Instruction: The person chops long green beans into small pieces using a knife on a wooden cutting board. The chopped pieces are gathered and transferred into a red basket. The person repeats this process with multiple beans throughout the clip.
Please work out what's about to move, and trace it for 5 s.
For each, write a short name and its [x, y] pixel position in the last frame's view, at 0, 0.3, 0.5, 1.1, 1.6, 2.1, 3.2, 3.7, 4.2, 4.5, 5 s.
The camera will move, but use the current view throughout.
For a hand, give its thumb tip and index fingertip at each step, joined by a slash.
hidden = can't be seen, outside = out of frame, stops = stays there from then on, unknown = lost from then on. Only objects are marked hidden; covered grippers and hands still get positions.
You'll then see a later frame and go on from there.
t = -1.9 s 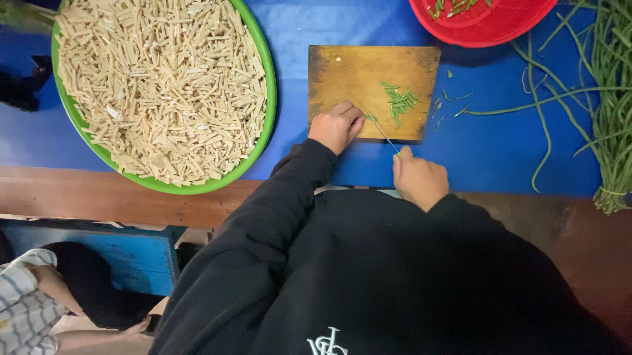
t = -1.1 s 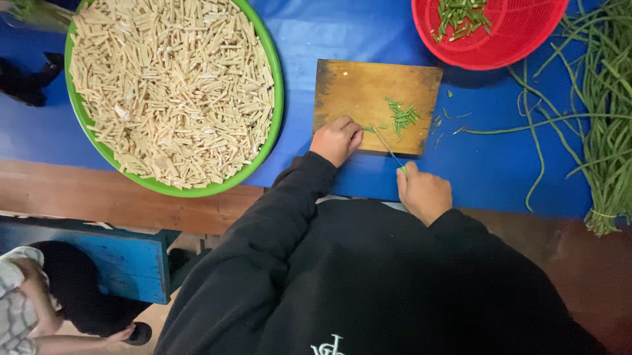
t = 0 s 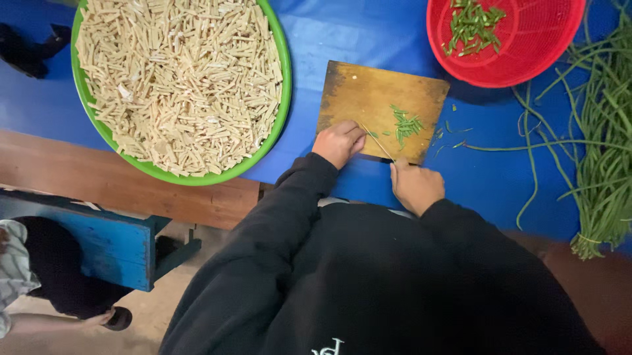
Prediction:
green-handled knife: [383, 149] [400, 165] [398, 160] [388, 163] [388, 165] [388, 164] [398, 162] [390, 161] [388, 159] [385, 156] [379, 148]
left hand: [363, 139]/[363, 135] [358, 142]/[363, 135] [354, 136]/[358, 132] [348, 142]/[354, 136] [350, 140]/[355, 135] [350, 141]/[356, 136] [345, 144]/[357, 135] [346, 144]/[353, 139] [346, 140]/[351, 132] stops
right hand: [392, 168]/[404, 170] [410, 187]/[420, 190] [405, 182]/[414, 184] [396, 180]/[405, 184] [393, 183]/[403, 186] [395, 181]/[405, 187] [402, 180]/[411, 185] [397, 177]/[408, 182] [397, 177]/[407, 181] [394, 174]/[406, 176] [387, 165]/[399, 171]

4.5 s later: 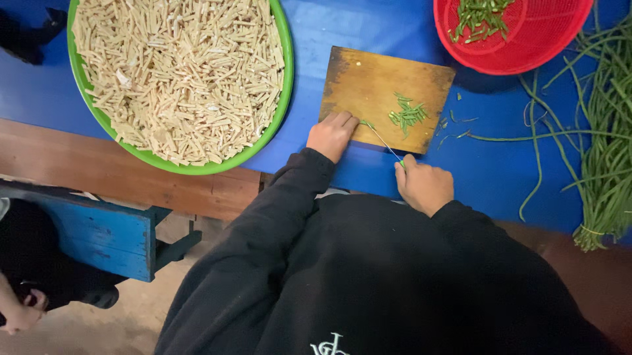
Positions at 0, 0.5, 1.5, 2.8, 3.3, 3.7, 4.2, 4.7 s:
green-handled knife: [389, 148] [383, 139] [405, 147] [395, 150] [394, 148] [383, 135] [402, 154] [392, 139]
left hand: [349, 131]/[355, 121] [349, 130]/[355, 122] [354, 121]/[355, 117] [362, 124]/[363, 120] [359, 123]/[362, 120] [359, 124]/[361, 120] [363, 123]/[361, 121] [358, 124]/[359, 119]
right hand: [397, 166]/[409, 169] [390, 156]/[403, 163] [404, 166]/[412, 174] [400, 165]/[410, 171] [399, 164]/[410, 171] [390, 153]/[403, 159] [406, 173]/[414, 179] [397, 160]/[408, 167]

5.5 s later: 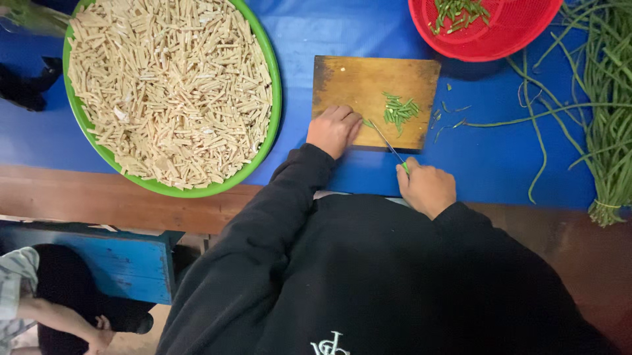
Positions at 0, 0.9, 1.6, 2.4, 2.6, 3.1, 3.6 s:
long green bean piece: [366, 122] [365, 123] [358, 102] [369, 122] [371, 124] [372, 123] [377, 125]
left hand: [358, 123]/[357, 120] [357, 122]/[355, 122] [348, 115]/[351, 107] [354, 119]/[356, 116] [355, 122]/[360, 118] [361, 123]/[359, 120] [370, 121]/[364, 122]

